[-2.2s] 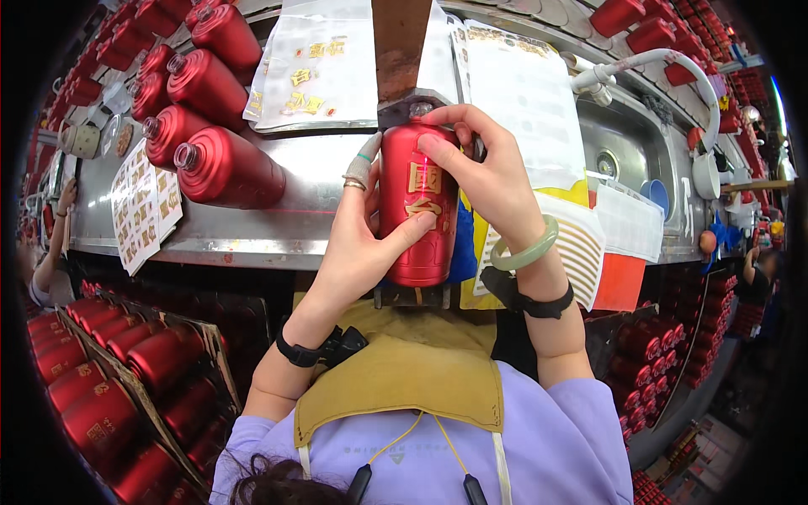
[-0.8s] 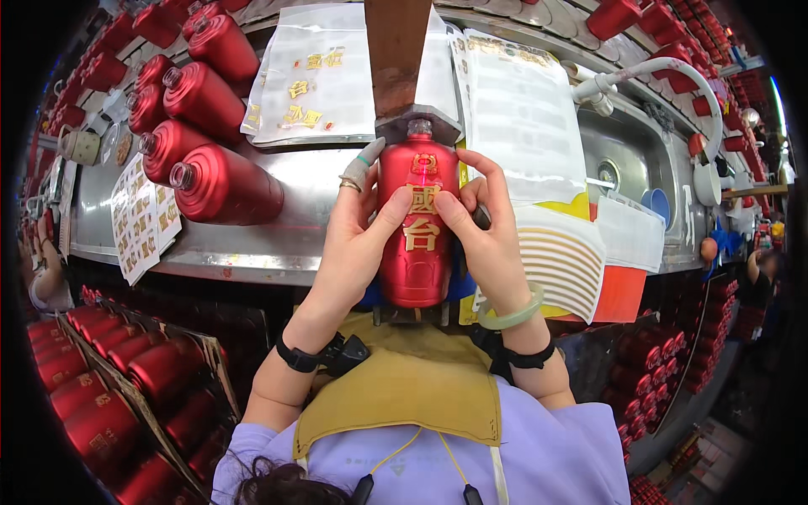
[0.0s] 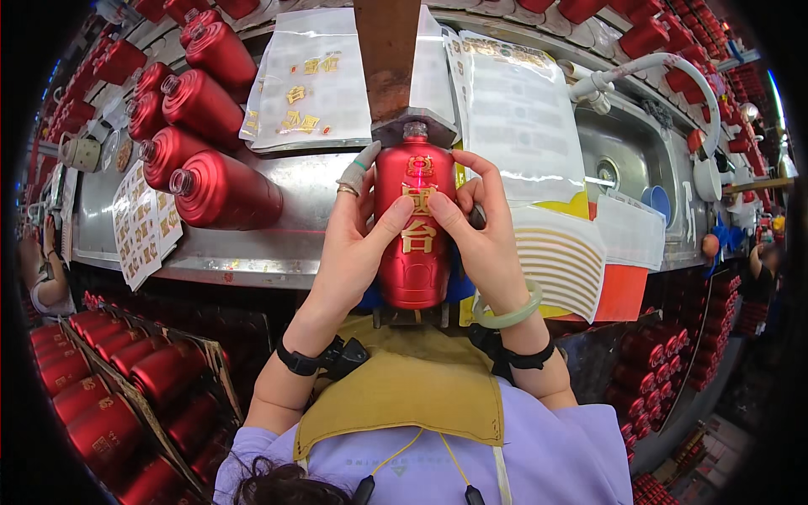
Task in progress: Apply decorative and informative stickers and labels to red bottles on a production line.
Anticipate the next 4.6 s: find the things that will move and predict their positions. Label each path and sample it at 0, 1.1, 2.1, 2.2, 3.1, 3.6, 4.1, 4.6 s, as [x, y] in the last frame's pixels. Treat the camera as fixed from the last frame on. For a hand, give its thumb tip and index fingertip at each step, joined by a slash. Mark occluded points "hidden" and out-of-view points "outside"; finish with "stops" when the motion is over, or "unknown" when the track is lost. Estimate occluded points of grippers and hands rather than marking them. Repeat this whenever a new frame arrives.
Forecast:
dark green scraper card: [477, 217] [424, 170] [485, 181] [450, 161] [465, 200] [494, 197] hidden hidden
left hand: [408, 201]/[377, 148] [424, 209]/[381, 153] [427, 232]/[386, 161] [420, 228]/[382, 164] [412, 228]/[382, 177] [409, 225]/[425, 169] [427, 204]/[428, 143] [344, 221]/[354, 172]
right hand: [427, 199]/[452, 159] [448, 168]/[411, 139] [488, 172]/[492, 120] [483, 163]/[476, 123] [460, 200]/[481, 167] [495, 198]/[509, 174] [510, 94]/[509, 89] [540, 142]/[546, 125]

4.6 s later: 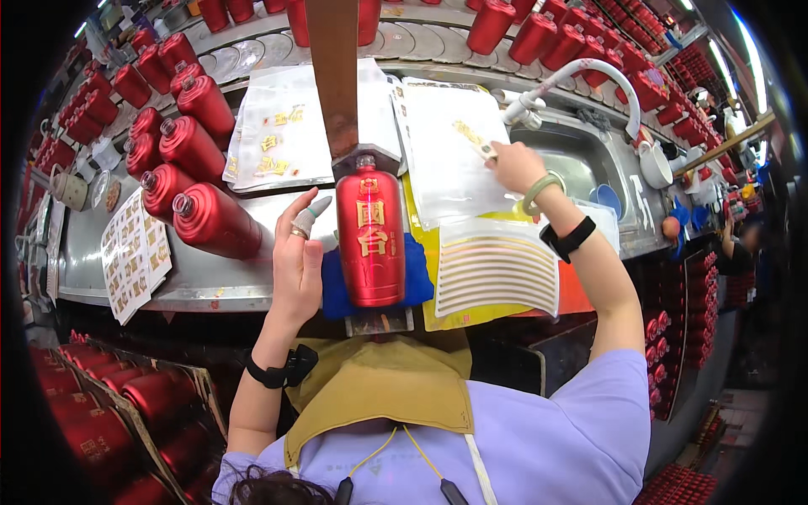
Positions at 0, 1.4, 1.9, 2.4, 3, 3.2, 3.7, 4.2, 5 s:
dark green scraper card: hidden [447, 263] [440, 262] [439, 262] [439, 262] [439, 262] [439, 262] [439, 263] [471, 248]
gold ornamental label with green seal: [475, 139] [380, 273] stops
left hand: [316, 235]/[323, 200] [345, 270]/[339, 241] [344, 266]/[337, 243] [345, 265]/[339, 242] [342, 264]/[337, 244] [344, 265]/[336, 243] [344, 264]/[337, 243] [344, 266]/[336, 243] [335, 276]/[315, 241]
right hand: [486, 167]/[490, 151] [413, 269]/[424, 264] [408, 263]/[415, 266] [407, 262]/[414, 265] [406, 262]/[413, 264] [406, 262]/[413, 263] [406, 262]/[413, 264] [406, 263]/[414, 265] [456, 236]/[463, 216]

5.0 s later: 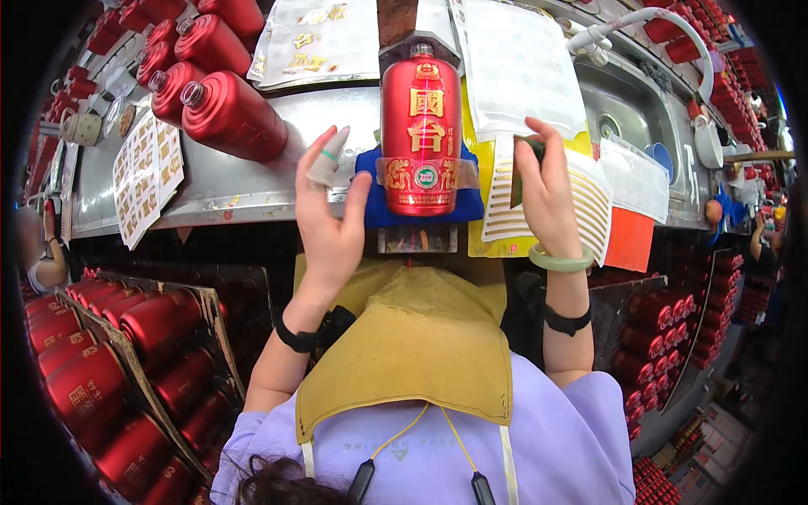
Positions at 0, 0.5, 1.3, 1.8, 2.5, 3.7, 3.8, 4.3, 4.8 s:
dark green scraper card: [525, 167] [498, 190] [504, 163] [480, 185] [502, 168] [467, 199] [461, 205] [495, 183] [461, 200]
gold ornamental label with green seal: [425, 177] [425, 177] [413, 175] [413, 177] [402, 177] [415, 174] stops
left hand: [368, 181]/[347, 139] [414, 229]/[375, 158] [429, 209]/[385, 133] [414, 208]/[379, 138] [421, 209]/[440, 153] [412, 202]/[382, 133] [421, 213]/[384, 134] [401, 182]/[389, 125] [398, 216]/[386, 171]
right hand: [511, 150]/[519, 131] [477, 194]/[484, 159] [497, 154]/[509, 117] [483, 167]/[489, 158] [510, 148]/[513, 139] [454, 251]/[439, 245] [467, 225]/[465, 205] [502, 177]/[516, 152] [468, 191]/[475, 171]

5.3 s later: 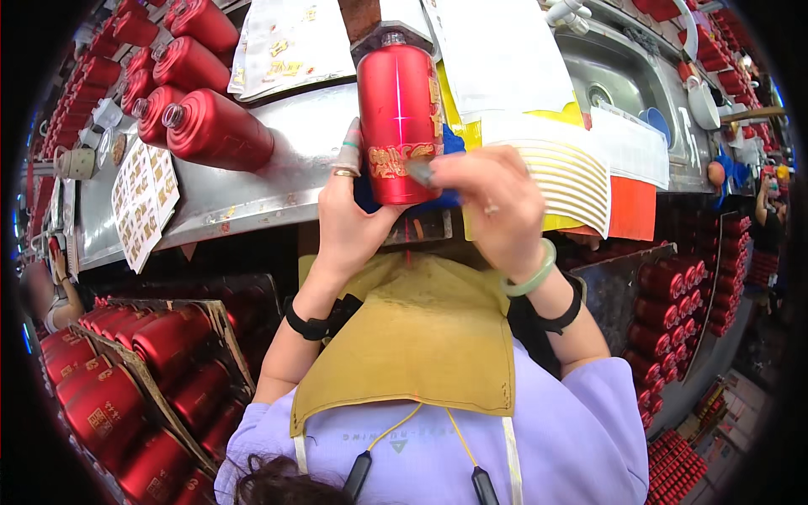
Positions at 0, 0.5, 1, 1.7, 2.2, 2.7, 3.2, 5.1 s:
dark green scraper card: [422, 172] [422, 130] hidden hidden [412, 54] [389, 219] hidden hidden
gold ornamental label with green seal: [400, 160] [415, 158] [415, 159] [405, 159] [417, 162] [410, 163] [388, 166] [414, 159]
right hand: [457, 183]/[446, 169] [450, 145]/[435, 132] [409, 200]/[397, 195] [413, 217]/[398, 210] [424, 56]/[423, 44] [426, 226]/[415, 225] [422, 216]/[408, 206] [514, 136]/[534, 130]

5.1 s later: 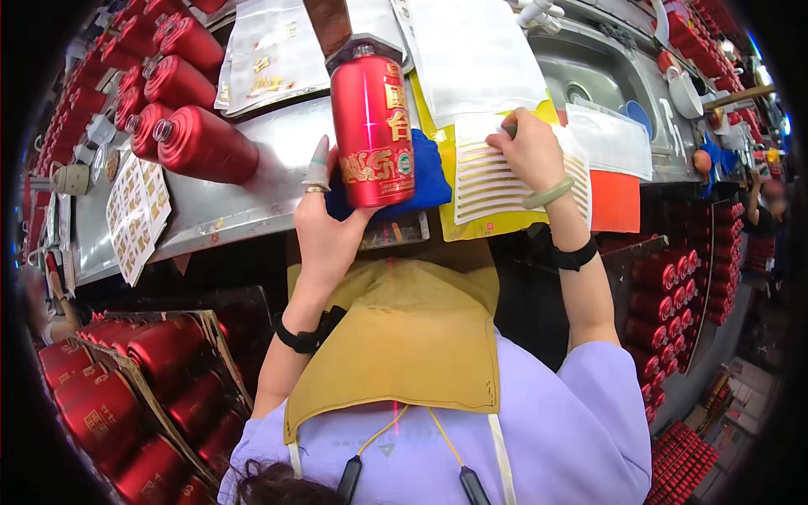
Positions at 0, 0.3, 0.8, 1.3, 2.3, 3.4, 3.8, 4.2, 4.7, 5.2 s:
dark green scraper card: hidden [506, 124] [484, 153] [443, 205] [447, 201] [448, 201] [448, 203] [450, 199] [470, 194] [472, 193]
thin gold strip sticker: [518, 144] [518, 144] [512, 141] [387, 204] [391, 199] [394, 200] [389, 201] [399, 197] [413, 196] [400, 198]
left hand: [378, 197]/[326, 139] [382, 197]/[324, 134] [384, 197]/[329, 139] [381, 197]/[337, 141] [377, 194]/[336, 143] [380, 205]/[350, 164] [380, 209]/[351, 177] [380, 206]/[385, 196] [388, 201]/[396, 189] [356, 203]/[364, 194]
right hand: [489, 137]/[509, 130] [486, 134]/[503, 126] [493, 133]/[501, 126] [407, 200]/[416, 196] [409, 196]/[425, 195] [410, 195]/[422, 195] [409, 196]/[423, 194] [410, 196]/[424, 195] [431, 199]/[447, 198] [430, 195]/[446, 192]

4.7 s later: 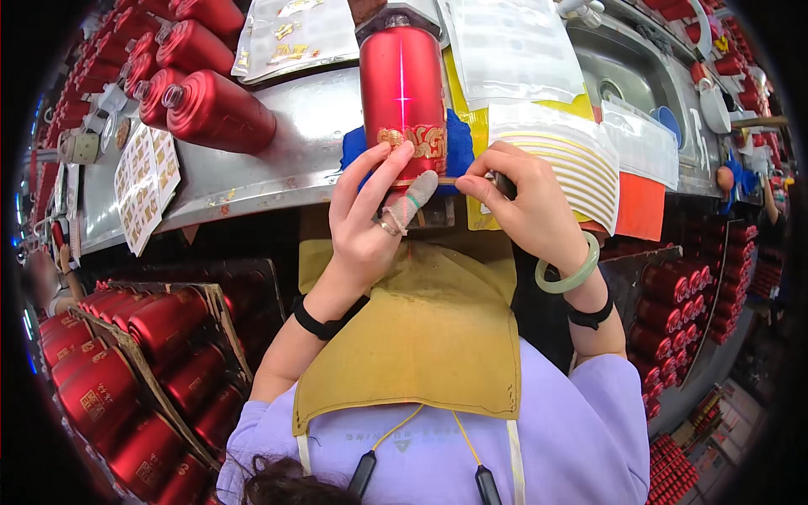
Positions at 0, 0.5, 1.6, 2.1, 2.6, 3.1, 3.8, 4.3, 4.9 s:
dark green scraper card: [502, 184] [505, 184] [496, 181] [502, 186] [501, 183] [496, 182] [494, 184] [491, 180] [478, 185]
gold ornamental label with green seal: [418, 141] [415, 143] [397, 145] [400, 144] [402, 143] [395, 143] [382, 143] [406, 141] [435, 139]
thin gold strip sticker: [443, 181] [429, 181] [422, 179] [427, 180] [428, 181] [421, 181] [426, 181] [417, 180] [414, 181]
left hand: [415, 183]/[426, 171] [380, 182]/[390, 173] [389, 176]/[389, 166] [400, 180]/[397, 166] [389, 182]/[384, 164] [386, 181]/[377, 162] [393, 179]/[396, 170] [385, 183]/[385, 171] [395, 179]/[395, 173]
right hand: [461, 186]/[478, 185] [461, 182]/[478, 179] [453, 179]/[470, 179] [456, 184]/[471, 181] [458, 179]/[475, 179] [453, 179]/[466, 177] [451, 180]/[466, 179] [445, 179]/[463, 178] [436, 183]/[453, 180]

